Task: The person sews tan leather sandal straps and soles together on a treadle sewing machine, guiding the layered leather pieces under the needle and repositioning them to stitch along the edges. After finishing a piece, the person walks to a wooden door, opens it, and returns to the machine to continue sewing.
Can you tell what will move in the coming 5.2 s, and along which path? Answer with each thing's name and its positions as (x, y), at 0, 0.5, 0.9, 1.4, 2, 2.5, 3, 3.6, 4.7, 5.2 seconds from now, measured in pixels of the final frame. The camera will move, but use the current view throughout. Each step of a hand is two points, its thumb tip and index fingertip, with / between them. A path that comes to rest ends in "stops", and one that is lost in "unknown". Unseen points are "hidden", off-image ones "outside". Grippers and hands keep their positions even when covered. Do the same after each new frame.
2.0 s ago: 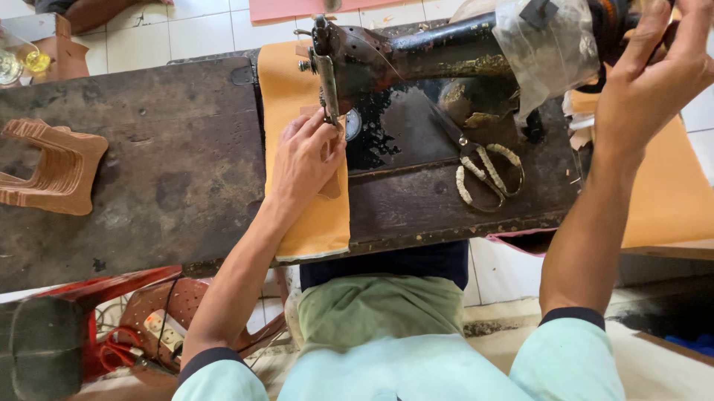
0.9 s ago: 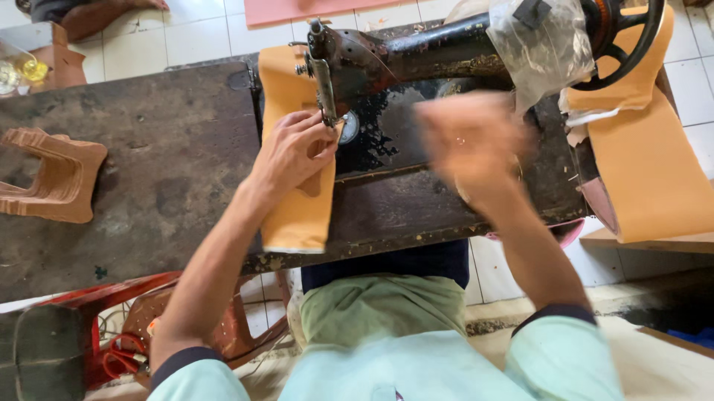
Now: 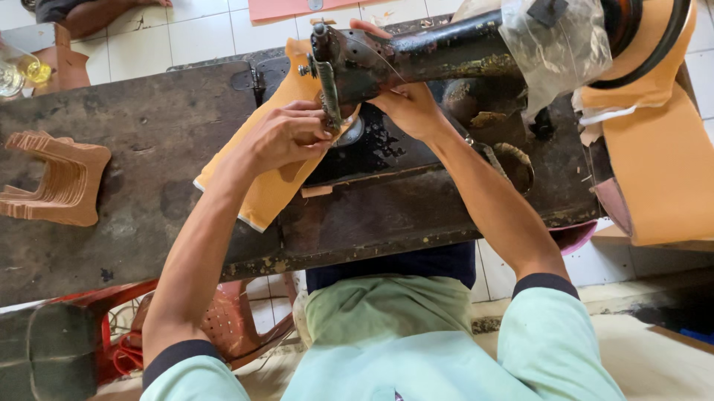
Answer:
long orange leather strip: (284, 167) (276, 156) (312, 160) (318, 157) (315, 157) (312, 153) (308, 142) (297, 126) (301, 129) (301, 130)
left hand: (326, 150)/(328, 141) (330, 148)/(321, 137) (345, 160)/(331, 137) (346, 183)/(344, 150) (353, 181)/(336, 148) (342, 177)/(331, 143) (333, 160)/(318, 117) (325, 140)/(322, 118) (327, 148)/(315, 141) (326, 151)/(316, 147)
right hand: (358, 94)/(350, 79) (361, 95)/(356, 94) (359, 92)/(354, 86) (364, 221)/(381, 182) (366, 162)/(360, 142) (358, 154)/(344, 136) (357, 153)/(346, 137) (359, 145)/(350, 132) (360, 104)/(380, 121) (361, 96)/(355, 104)

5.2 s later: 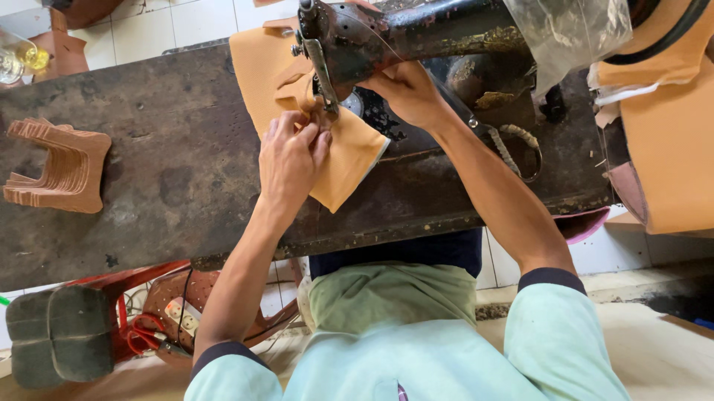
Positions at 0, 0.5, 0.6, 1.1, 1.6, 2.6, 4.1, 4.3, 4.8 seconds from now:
long orange leather strip: (301, 114) (300, 109) (301, 104) (308, 102) (283, 85) (371, 235) (370, 228) (372, 228) (351, 227)
black sewing machine handwheel: (656, 9) outside outside outside outside outside outside outside outside
left hand: (327, 135)/(317, 131) (324, 127)/(319, 116) (322, 123)/(317, 109) (299, 83)/(263, 56) (264, 94)/(260, 102) (335, 247)/(344, 235) (354, 167)/(330, 163) (353, 146)/(331, 138) (305, 153)/(299, 140)

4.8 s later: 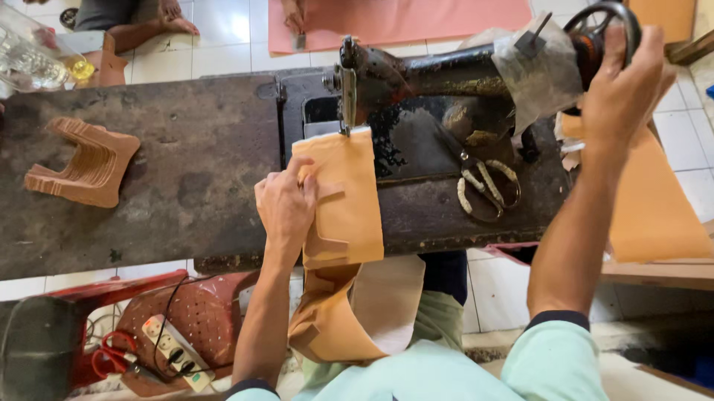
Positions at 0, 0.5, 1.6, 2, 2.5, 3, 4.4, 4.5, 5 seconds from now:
U-shaped tan leather piece: hidden hidden (107, 147) (349, 190) (352, 196) (348, 202) (354, 176) stops
black sewing machine handwheel: (602, 53) (588, 74) stops
left hand: (313, 175)/(308, 164) (307, 165)/(303, 160) (154, 148)/(143, 153) (337, 177)/(320, 162) (309, 164)/(307, 157) (313, 174)/(304, 168) (332, 171)/(340, 153) stops
right hand: (611, 35)/(628, 38) (371, 223)/(373, 176) (369, 213)/(371, 167) (368, 209)/(374, 166) (588, 82)/(645, 67) (414, 175)/(428, 137) (359, 208)/(368, 188) stops

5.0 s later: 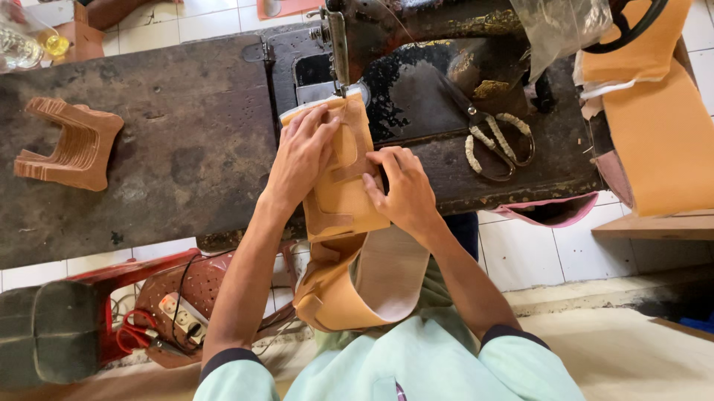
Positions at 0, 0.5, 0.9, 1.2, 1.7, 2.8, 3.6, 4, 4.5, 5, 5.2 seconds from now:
long orange leather strip: (348, 221) (349, 222) (349, 222) (353, 217) (336, 219) (291, 211) (278, 213) (277, 211) (277, 209) (278, 210) (290, 212)
U-shaped tan leather piece: (357, 143) (357, 142) (358, 142) (358, 139) (343, 134) (319, 141) (315, 145) (315, 145) (315, 144) (313, 145) (319, 144)
black sewing machine handwheel: (625, 7) (625, 7) (625, 7) (625, 7) outside (632, 4) stops
left hand: (329, 144)/(336, 119) (328, 142)/(335, 119) (328, 143)/(335, 121) (369, 138)/(353, 108) (353, 137)/(347, 109) (326, 144)/(340, 114) (315, 138)/(336, 115) (316, 139)/(336, 114) (315, 145)/(335, 117) (325, 145)/(332, 117) (336, 142)/(331, 118)
right hand: (366, 177)/(372, 156) (365, 179)/(374, 146) (364, 179)/(374, 148) (367, 178)/(378, 152) outside (377, 85)/(379, 79) (368, 76)/(364, 65) (371, 78)/(374, 87) (363, 69)/(361, 29) (367, 76)/(361, 75) (366, 76)/(359, 76)

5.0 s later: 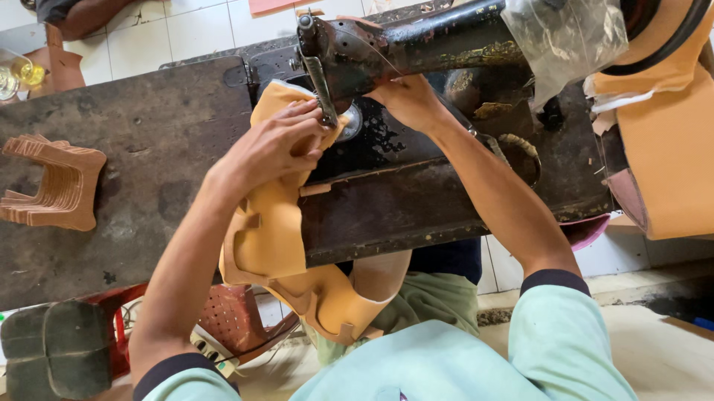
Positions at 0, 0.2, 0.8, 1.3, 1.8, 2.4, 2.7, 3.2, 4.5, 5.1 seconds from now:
long orange leather strip: (273, 234) (285, 237) (294, 238) (329, 234) (333, 236) (337, 232) (337, 234) (329, 226) (320, 222) (326, 223)
U-shaped tan leather piece: (307, 163) (313, 162) (329, 158) (333, 154) (343, 157) (345, 157) (344, 157) (339, 144) (334, 127) (336, 129)
left hand: (319, 163)/(325, 134) (329, 161)/(324, 135) (329, 144)/(329, 129) (329, 172)/(334, 135) (348, 198)/(348, 149) (343, 179)/(338, 150) (342, 178)/(339, 148) (337, 163)/(331, 137) (328, 157)/(319, 141) (326, 153)/(319, 143)
right hand: (361, 86)/(354, 85) (359, 87)/(352, 86) (302, 257)/(321, 232) (357, 268)/(366, 242) (357, 278)/(361, 230) (363, 157)/(352, 134) (361, 155)/(345, 133) (361, 152)/(342, 129) (350, 281)/(350, 268) (360, 291)/(356, 279)

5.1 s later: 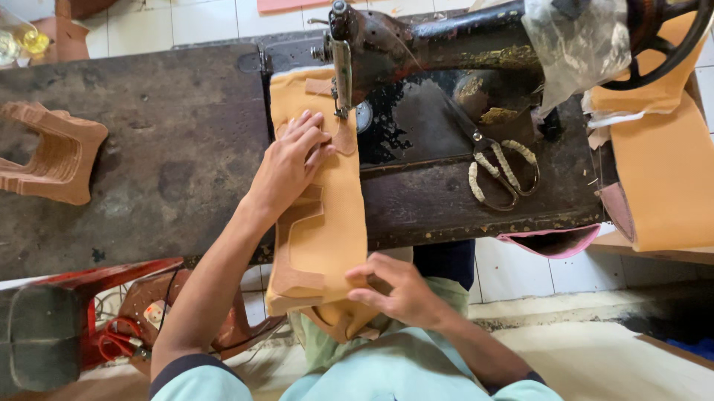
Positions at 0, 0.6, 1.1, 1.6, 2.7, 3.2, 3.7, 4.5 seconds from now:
U-shaped tan leather piece: (343, 125) (342, 119) (342, 117) (342, 116) (340, 115) (342, 115) (337, 113) (318, 105)
left hand: (331, 147)/(324, 138) (330, 141)/(322, 132) (333, 141)/(322, 128) (332, 139)/(323, 128) (330, 133)/(320, 125) (331, 137)/(322, 113) (324, 134)/(328, 109) (315, 121)/(323, 105)
right hand: (355, 288)/(351, 275) (376, 260)/(371, 256) (354, 112)/(364, 84) (347, 105)/(365, 76) (360, 302)/(367, 305) (375, 161)/(370, 143) (370, 143)/(357, 130) (365, 95)/(362, 99)

